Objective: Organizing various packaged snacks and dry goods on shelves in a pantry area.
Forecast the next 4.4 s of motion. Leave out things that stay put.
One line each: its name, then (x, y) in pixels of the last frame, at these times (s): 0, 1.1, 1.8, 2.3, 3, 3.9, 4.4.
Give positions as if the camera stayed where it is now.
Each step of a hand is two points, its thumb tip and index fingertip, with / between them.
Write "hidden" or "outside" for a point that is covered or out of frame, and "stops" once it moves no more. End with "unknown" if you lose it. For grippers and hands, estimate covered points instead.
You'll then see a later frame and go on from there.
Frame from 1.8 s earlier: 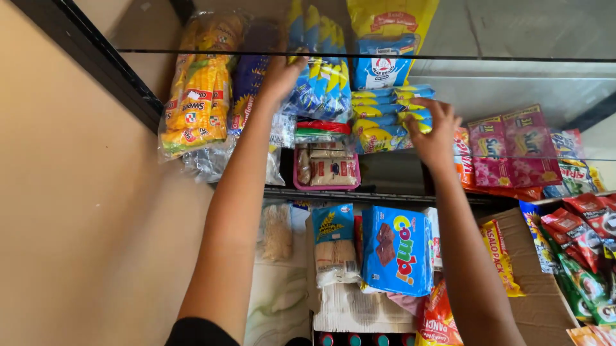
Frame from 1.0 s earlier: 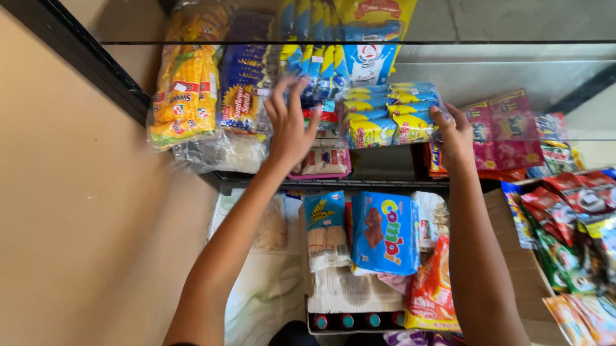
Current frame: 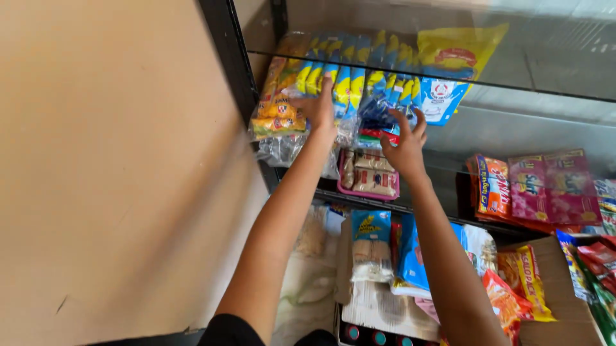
yellow and blue snack multipack: (332, 75) hidden hidden hidden hidden (309, 91) hidden
blue Combi wafer pack: (416, 255) (416, 255) (416, 255) (416, 255) (416, 255) (396, 260) (398, 255)
left hand: (329, 76)/(291, 95) (377, 278)/(368, 247) (351, 288)/(362, 260) (349, 290)/(363, 265) (347, 298)/(358, 268) (335, 298)/(347, 272) (341, 287)/(348, 275)
right hand: (384, 138)/(393, 109) (414, 241)/(415, 221) (397, 256)/(413, 235) (397, 260)/(414, 238) (389, 270)/(405, 247) (407, 260)/(420, 236) (421, 255)/(432, 239)

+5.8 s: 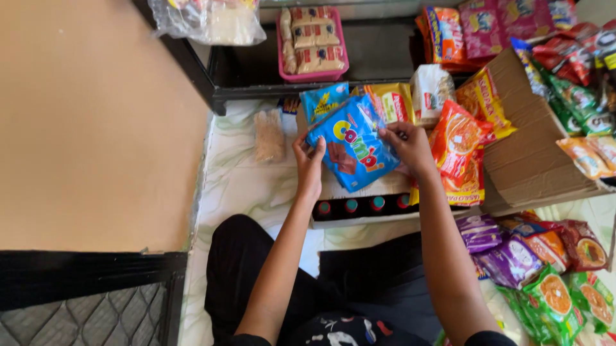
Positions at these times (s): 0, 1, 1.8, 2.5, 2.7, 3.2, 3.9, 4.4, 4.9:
blue Combi wafer pack: (352, 142) (356, 165) (349, 155) (358, 159) (357, 160) (355, 158) (353, 154) (346, 157) (354, 136)
left hand: (320, 140)/(306, 131) (334, 144)/(333, 137) (323, 128)/(322, 134) (322, 156)/(321, 149) (320, 154)/(318, 154) (318, 152)/(310, 149) (348, 165)/(338, 146) (341, 186)/(319, 165) (341, 156)/(326, 137)
right hand: (380, 134)/(381, 132) (388, 129)/(391, 127) (395, 150)/(384, 151) (379, 162)/(387, 136) (411, 148)/(402, 143) (399, 148)/(399, 148) (360, 171)/(369, 137) (360, 174)/(365, 127) (383, 143)/(400, 114)

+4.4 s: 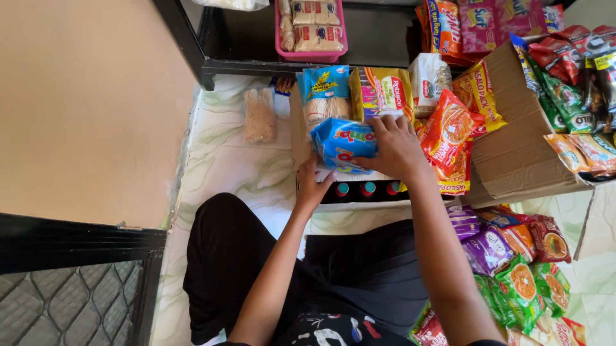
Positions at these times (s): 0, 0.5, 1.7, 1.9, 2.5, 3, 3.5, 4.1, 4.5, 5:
blue Combi wafer pack: (345, 145) (357, 123) outside outside hidden hidden hidden hidden hidden hidden
gold Rebisco biscuit pack: (381, 93) (381, 93) (381, 93) (381, 93) (381, 93) (392, 107) (365, 160) (357, 161) (357, 160) (352, 158)
left hand: (335, 175)/(315, 153) (342, 142)/(326, 122) (380, 20)/outside (387, 48)/(385, 7) (350, 154)/(351, 132) (359, 150)/(349, 123) (346, 162)/(336, 148) (321, 163)/(320, 156) (322, 164)/(322, 162) (309, 160)/(307, 162)
right hand: (358, 163)/(367, 115) (386, 133)/(405, 105) outside (427, 10)/outside (352, 140)/(364, 98) (376, 125)/(383, 99) (376, 167)/(376, 153) (387, 164)/(377, 163) (380, 164)/(375, 160) (387, 160)/(385, 158)

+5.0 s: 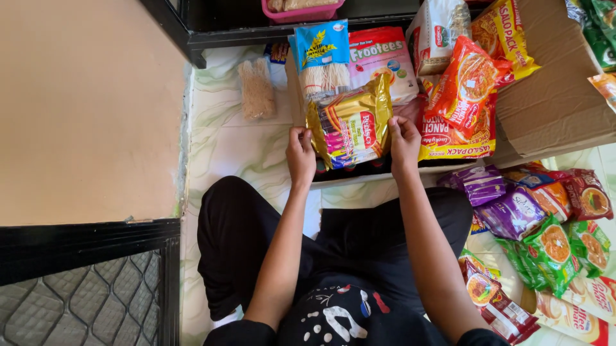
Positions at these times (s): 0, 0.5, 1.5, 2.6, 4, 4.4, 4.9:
gold Rebisco biscuit pack: (350, 125) (347, 126) (350, 116) (363, 114) (369, 96) (374, 20) outside
left hand: (307, 131)/(305, 133) (306, 109)/(306, 105) (322, 139)/(319, 137) (327, 123)/(323, 114) (312, 105)/(354, 102) (356, 59)/(311, 11) outside
right hand: (392, 121)/(390, 120) (384, 80)/(380, 81) (379, 122)/(379, 118) (413, 92)/(406, 88) (416, 58)/(409, 59) (399, 48)/(393, 34) outside

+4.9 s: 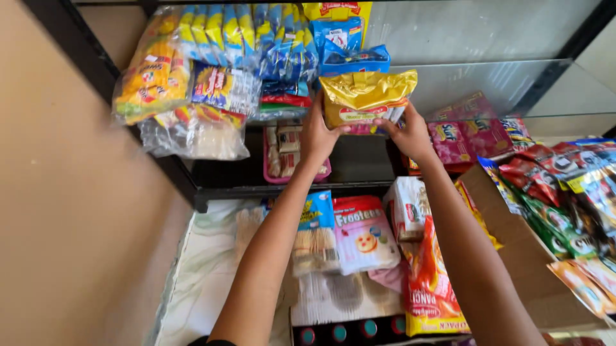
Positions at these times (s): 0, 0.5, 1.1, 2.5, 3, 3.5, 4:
gold Rebisco biscuit pack: (366, 101) (343, 77) (349, 75) hidden hidden hidden hidden
pink and red Frootees pack: (365, 234) (365, 234) (365, 234) (365, 234) (365, 234) (368, 220) (388, 219)
blue David's misua noodle pack: (316, 231) (316, 231) (316, 231) (316, 231) (316, 231) (318, 228) (332, 235)
left hand: (352, 126)/(325, 85) (330, 99)/(317, 69) (343, 92)/(339, 44) (331, 235)/(337, 213) (322, 254)/(332, 229) (324, 252)/(335, 226) (344, 234)/(348, 217)
right hand: (377, 118)/(387, 95) (363, 94)/(380, 84) (353, 94)/(365, 47) (349, 211)/(349, 192) (339, 252)/(348, 209) (358, 249)/(352, 210) (380, 223)/(415, 189)

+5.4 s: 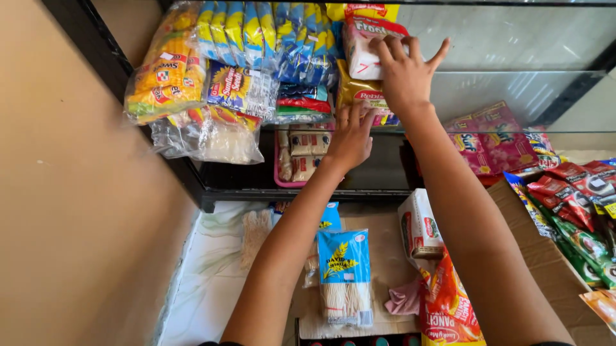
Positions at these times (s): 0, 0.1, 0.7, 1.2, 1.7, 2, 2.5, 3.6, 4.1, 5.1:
gold Rebisco biscuit pack: (364, 96) (360, 93) (387, 98) (387, 98) (387, 98) (387, 98) (387, 98) hidden hidden hidden
pink basket of brown sachets: (302, 156) (302, 156) (302, 156) (310, 146) (302, 151) (277, 160) (242, 169) (223, 160) stops
blue David's misua noodle pack: (345, 277) (345, 277) (345, 277) (345, 277) (345, 277) (345, 277) (345, 277) (345, 277) (328, 250) (323, 248)
blue David's misua noodle pack: (256, 235) (256, 235) (256, 235) (256, 235) (256, 235) (256, 235) (256, 235) (318, 210) (364, 231) (366, 240)
left hand: (370, 139)/(375, 108) (371, 136)/(375, 105) (300, 184)/(306, 164) (291, 175)/(295, 166) (274, 175)/(278, 167) (245, 178)/(249, 170) (218, 189)/(216, 180) (314, 293)/(298, 259) (344, 291)/(338, 266) (328, 274)/(298, 246)
right hand: (385, 76)/(382, 44) (384, 76)/(385, 40) (354, 176)/(343, 165) (340, 177)/(338, 171) (328, 169)/(325, 168) (304, 168)/(300, 168) (267, 175)/(265, 170) (320, 233)/(326, 216) (359, 243)/(369, 217) (338, 252)/(342, 230)

